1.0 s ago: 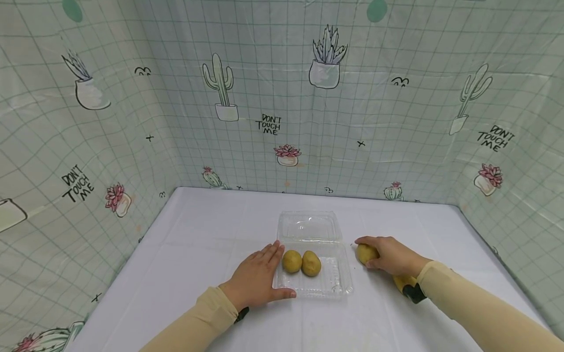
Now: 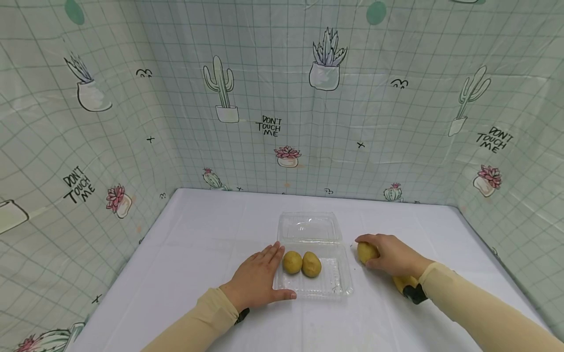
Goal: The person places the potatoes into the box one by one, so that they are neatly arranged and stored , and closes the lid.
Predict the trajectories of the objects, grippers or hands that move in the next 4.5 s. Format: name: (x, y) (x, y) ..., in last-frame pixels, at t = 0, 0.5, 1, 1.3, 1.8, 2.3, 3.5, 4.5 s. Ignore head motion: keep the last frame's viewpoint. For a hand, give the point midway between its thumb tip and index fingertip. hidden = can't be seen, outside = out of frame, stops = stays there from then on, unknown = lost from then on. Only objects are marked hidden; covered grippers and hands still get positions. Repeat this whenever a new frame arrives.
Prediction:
yellow potato: (368, 253) (357, 243) (341, 252) (336, 257) (334, 263) stops
right hand: (362, 250) (352, 243) (336, 252) (333, 257) (330, 263) stops

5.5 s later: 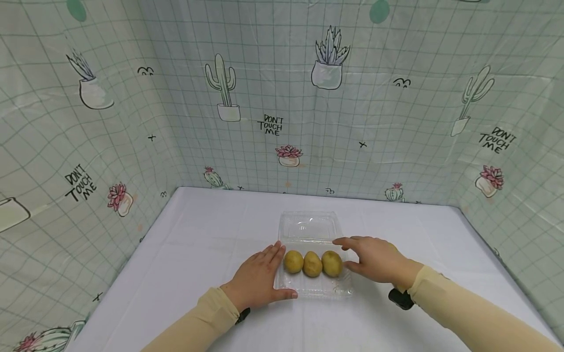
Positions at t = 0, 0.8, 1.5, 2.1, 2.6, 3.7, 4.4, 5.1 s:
yellow potato: (389, 252) (389, 252) (389, 252) (390, 253) (388, 254) (385, 255) (379, 242) (345, 253)
right hand: (341, 253) (375, 244) (385, 245) (386, 250) (382, 252) (378, 253) (372, 242) (340, 253)

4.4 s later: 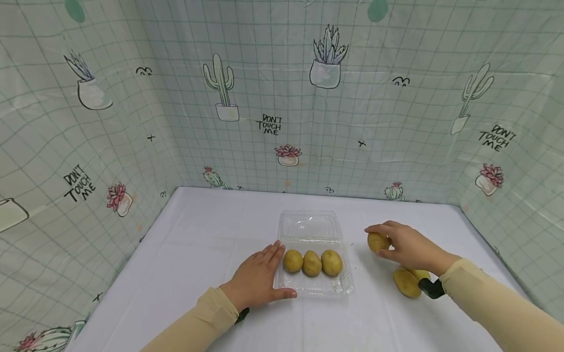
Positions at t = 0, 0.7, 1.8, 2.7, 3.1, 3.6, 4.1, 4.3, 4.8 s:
yellow potato: (378, 242) (344, 252) (306, 272) (298, 275) (295, 277) stops
right hand: (371, 241) (339, 252) (303, 270) (296, 272) (295, 273) (294, 273) (295, 272) (296, 271) (317, 268)

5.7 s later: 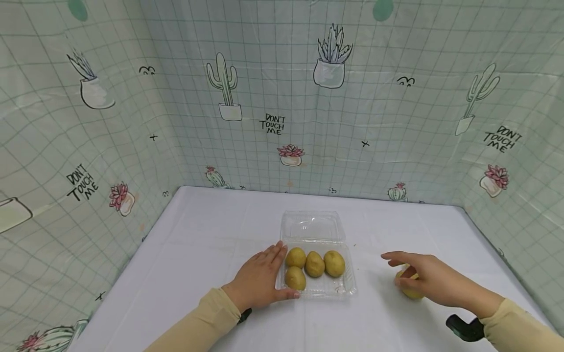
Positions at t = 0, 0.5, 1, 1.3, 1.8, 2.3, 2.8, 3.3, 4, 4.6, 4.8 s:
large oval yellow potato: (409, 285) (409, 285) (408, 284) (408, 286) (407, 287) (406, 288) (406, 289) (406, 288) (394, 271) (365, 264) (353, 266)
right hand: (387, 269) (403, 273) (403, 276) (402, 278) (399, 282) (396, 285) (396, 285) (396, 283) (386, 266) (359, 261) (347, 263)

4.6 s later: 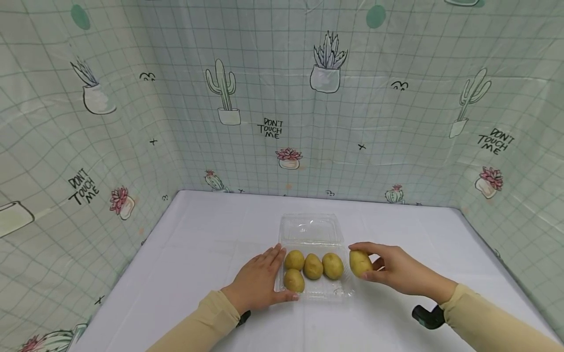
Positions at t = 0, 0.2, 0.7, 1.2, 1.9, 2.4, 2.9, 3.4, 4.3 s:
large oval yellow potato: (361, 264) (349, 266) (329, 272) (318, 278) (314, 281) stops
right hand: (357, 262) (345, 264) (325, 268) (314, 274) (311, 276) (311, 276) (313, 276) (313, 276) (320, 272)

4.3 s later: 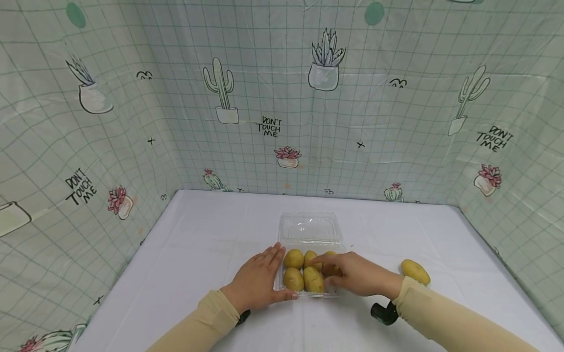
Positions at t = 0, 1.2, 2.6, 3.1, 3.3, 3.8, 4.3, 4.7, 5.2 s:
right hand: (319, 270) (364, 259) (409, 261) (410, 266) (409, 266) (406, 269) stops

